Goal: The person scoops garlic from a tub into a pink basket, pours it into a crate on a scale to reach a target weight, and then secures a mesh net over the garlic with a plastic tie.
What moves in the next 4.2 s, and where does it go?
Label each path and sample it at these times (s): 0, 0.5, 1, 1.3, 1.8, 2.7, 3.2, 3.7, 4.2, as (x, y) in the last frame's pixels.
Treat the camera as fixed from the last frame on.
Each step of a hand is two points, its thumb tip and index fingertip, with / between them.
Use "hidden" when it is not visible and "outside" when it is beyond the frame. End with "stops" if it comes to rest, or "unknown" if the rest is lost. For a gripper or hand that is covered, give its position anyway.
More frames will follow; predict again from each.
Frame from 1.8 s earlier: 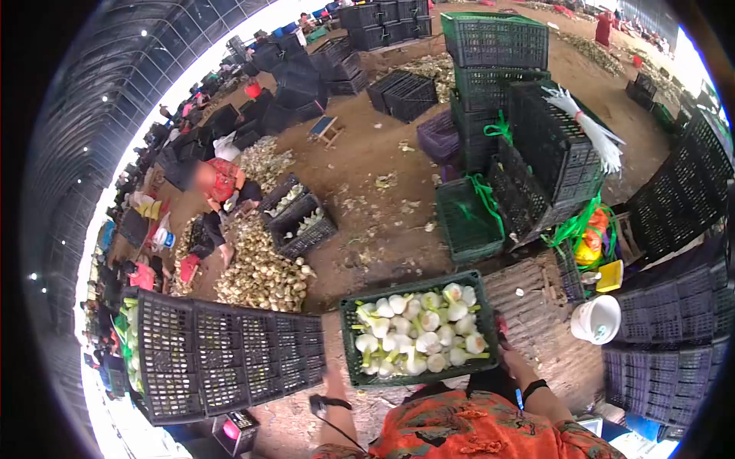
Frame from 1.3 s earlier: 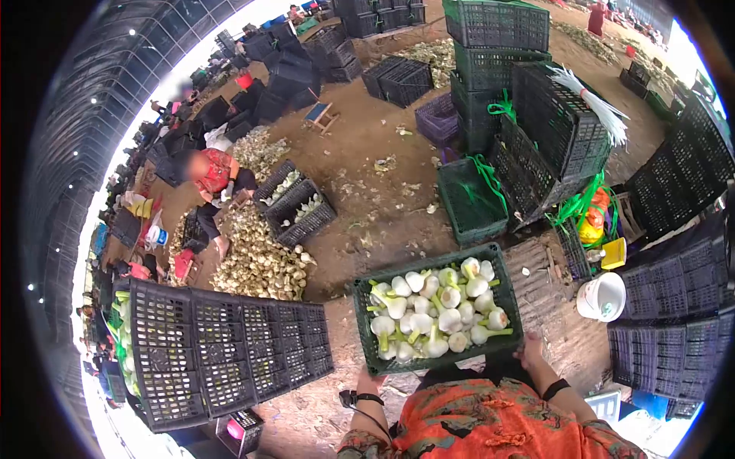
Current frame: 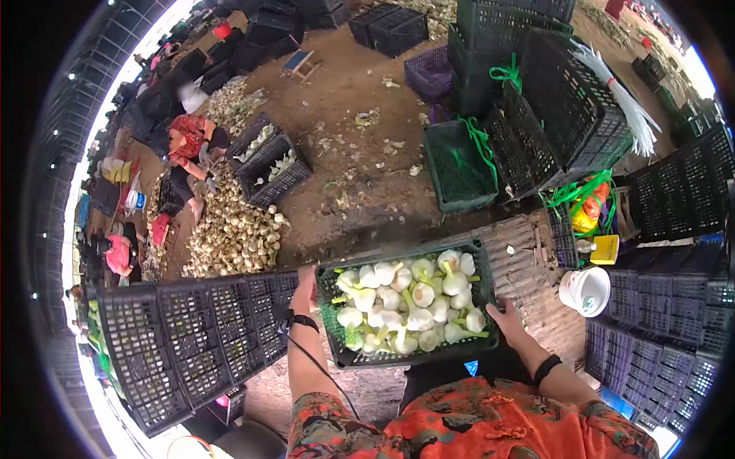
black plastic crate of garlic: (408, 304) (405, 300) (426, 295) (430, 301) (407, 302) stops
green mesh net holding garlic: (407, 304) (405, 292) (437, 288) (458, 291) (456, 300) (432, 316) (407, 313) (397, 315) (399, 321)
white plastic zip tie: hidden hidden hidden hidden hidden (678, 198) (516, 263) (507, 272) (497, 281)
left hand: (308, 265)/(318, 279) (314, 237)/(314, 250) (457, 213)/(442, 216) (489, 232)/(469, 232) (457, 310)/(453, 304) (402, 357)/(398, 343) (433, 334)/(432, 326) (443, 350)/(438, 338) (464, 325)/(466, 321)
right hand: (486, 308)/(491, 300) (479, 303)/(485, 295) (481, 299)/(483, 286) (487, 283)/(483, 284) (531, 261)/(526, 254) (691, 232)/(689, 232) (486, 302)/(491, 286) (490, 311)/(490, 315) (460, 331)/(455, 317)

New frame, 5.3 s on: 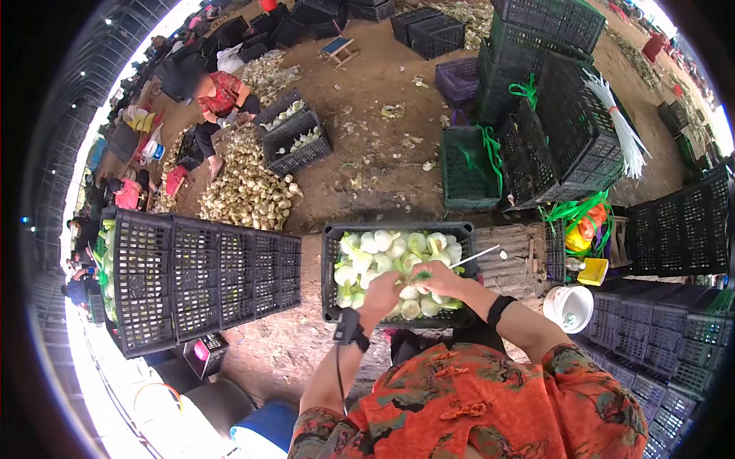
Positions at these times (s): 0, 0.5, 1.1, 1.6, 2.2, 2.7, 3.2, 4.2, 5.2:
white plastic zip tie: (469, 259) (479, 240) (470, 244) (457, 236) (437, 220) (438, 236) (433, 242) (441, 263) hidden
left hand: (399, 288)/(396, 272) (464, 266)/(468, 265) (399, 284)/(399, 274) (361, 282)/(391, 298) (388, 268)/(437, 285) (432, 285)/(439, 291) (424, 283)/(429, 294) (431, 283)/(431, 301) (424, 286)/(429, 286)
right hand: (413, 285)/(411, 278) (414, 278)/(407, 273) (420, 285)/(399, 257) (402, 277)/(403, 284) (416, 302)/(416, 298) (424, 325)/(417, 308) (429, 265)/(437, 270) (435, 273)/(436, 277) (375, 303)/(380, 302)

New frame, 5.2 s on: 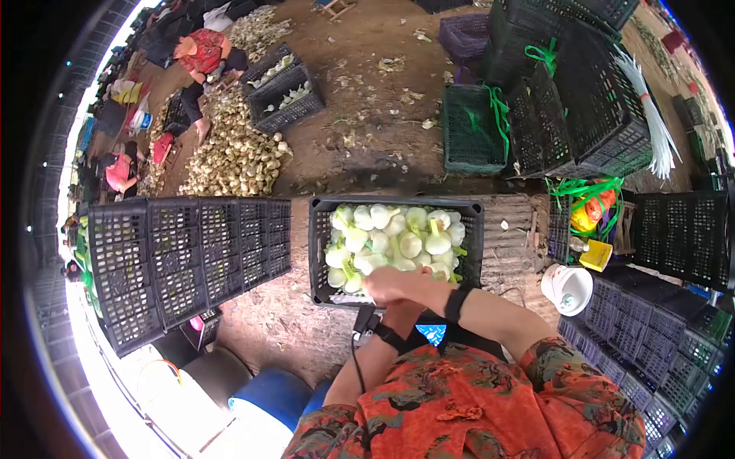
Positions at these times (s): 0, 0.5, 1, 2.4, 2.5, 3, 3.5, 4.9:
green mesh net holding garlic: (395, 247) (387, 249) (388, 246) (384, 247) (384, 250) (386, 254) (385, 259) (379, 257)
white plastic zip tie: hidden hidden hidden (426, 287) (425, 287) (420, 288) (454, 242) (424, 249)
left hand: (421, 274)/(426, 274) (418, 263)/(423, 259) (416, 267)/(421, 268) (408, 266)/(417, 272) stops
right hand: (365, 288)/(371, 286) (417, 311)/(416, 306) (415, 295)/(414, 298) (432, 290)/(437, 294) (440, 276)/(441, 279) (428, 247)/(436, 243) (437, 270)/(435, 278) (416, 268)/(415, 271)

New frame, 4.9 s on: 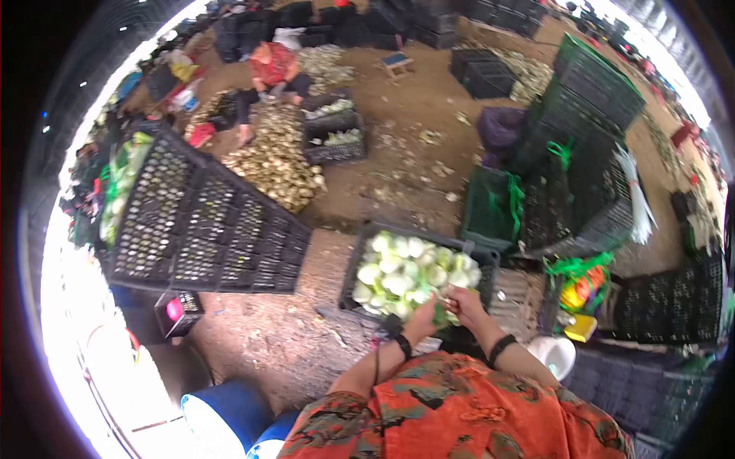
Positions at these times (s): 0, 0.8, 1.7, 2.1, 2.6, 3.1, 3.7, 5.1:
black plastic crate of garlic: (418, 279) (418, 279) (418, 279) (418, 279) (418, 279) (423, 278) (389, 264) (319, 254)
green mesh net holding garlic: (417, 277) (423, 279) (422, 279) (421, 278) (414, 277) (420, 276) (382, 261) (318, 252)
white plastic zip tie: (448, 283) (443, 303) (435, 295) (436, 295) (438, 304) (443, 310) (418, 296) (339, 251)
left hand: (433, 293)/(444, 303) (439, 285)/(449, 299) (434, 299)/(428, 297) (438, 295)/(436, 294) (427, 292)/(425, 297) (362, 257)/(349, 256) (328, 268)/(327, 272) (308, 298)/(305, 296)
right hand: (446, 290)/(445, 293) (444, 295)/(441, 298) (446, 295)/(446, 290) (444, 294)/(448, 292) (448, 298)/(451, 299) (482, 298)/(490, 294) (466, 262)/(466, 255) (338, 224)/(336, 218)

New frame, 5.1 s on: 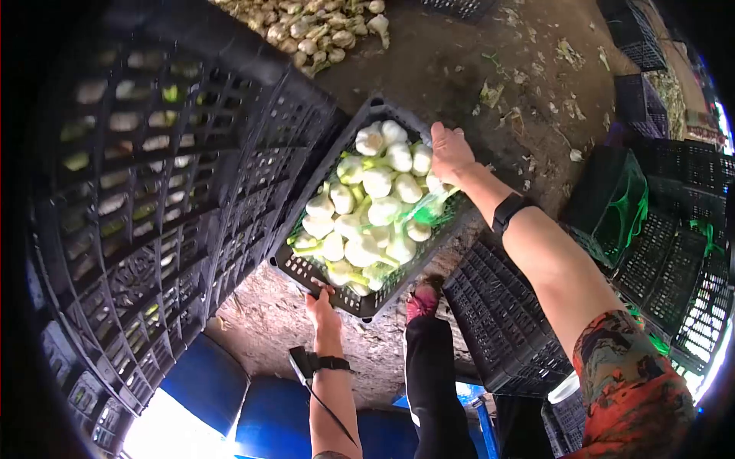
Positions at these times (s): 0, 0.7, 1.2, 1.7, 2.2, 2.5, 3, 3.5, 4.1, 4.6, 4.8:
black plastic crate of garlic: (370, 209) (369, 220) (383, 227) (384, 223) (369, 219) (359, 205) stops
green mesh net holding garlic: (370, 207) (370, 216) (384, 222) (392, 221) (380, 230) (361, 215) stops
empty black plastic crate: (505, 321) (505, 321) (505, 321) (530, 329) (512, 334) (504, 325) (557, 329) (576, 326) stops
empty crate lined with green net: (609, 204) (609, 204) (609, 204) (609, 204) (609, 204) (609, 204) (609, 204) (609, 204) (609, 204) (627, 209) (641, 181)
left hand: (324, 288)/(318, 282) (320, 296)/(314, 292) (386, 299)/(353, 284) (482, 213)/(474, 176) (476, 206)/(476, 173) (503, 332)/(488, 302) (589, 367)/(585, 347) (622, 336)/(605, 317) (607, 233)/(591, 209) (637, 209)/(639, 199) (664, 158)/(670, 166)
right hand: (440, 152)/(439, 137) (433, 170)/(431, 152) (632, 287)/(643, 271) (585, 364)/(573, 354) (564, 370)/(559, 364) (568, 359)/(563, 351) (612, 365)/(600, 359) (616, 362)/(610, 356) (611, 355)/(612, 354) stops

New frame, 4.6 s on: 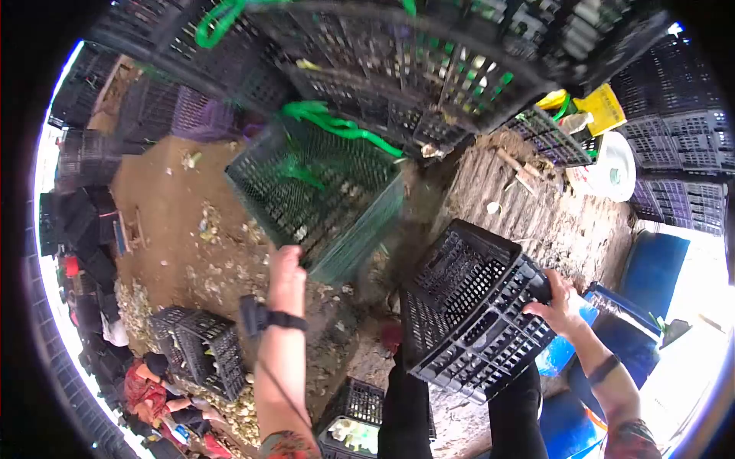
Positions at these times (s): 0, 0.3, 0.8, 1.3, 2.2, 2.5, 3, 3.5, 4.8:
empty crate lined with green net: (317, 193) (261, 290) hidden outside (581, 361) stops
left hand: (297, 250)/(286, 226) (226, 354)/(219, 332) unknown
right hand: (525, 309)/(542, 270) (529, 311)/(546, 272) outside outside (599, 379)/(604, 369) (591, 434)/(590, 428) outside outside unknown

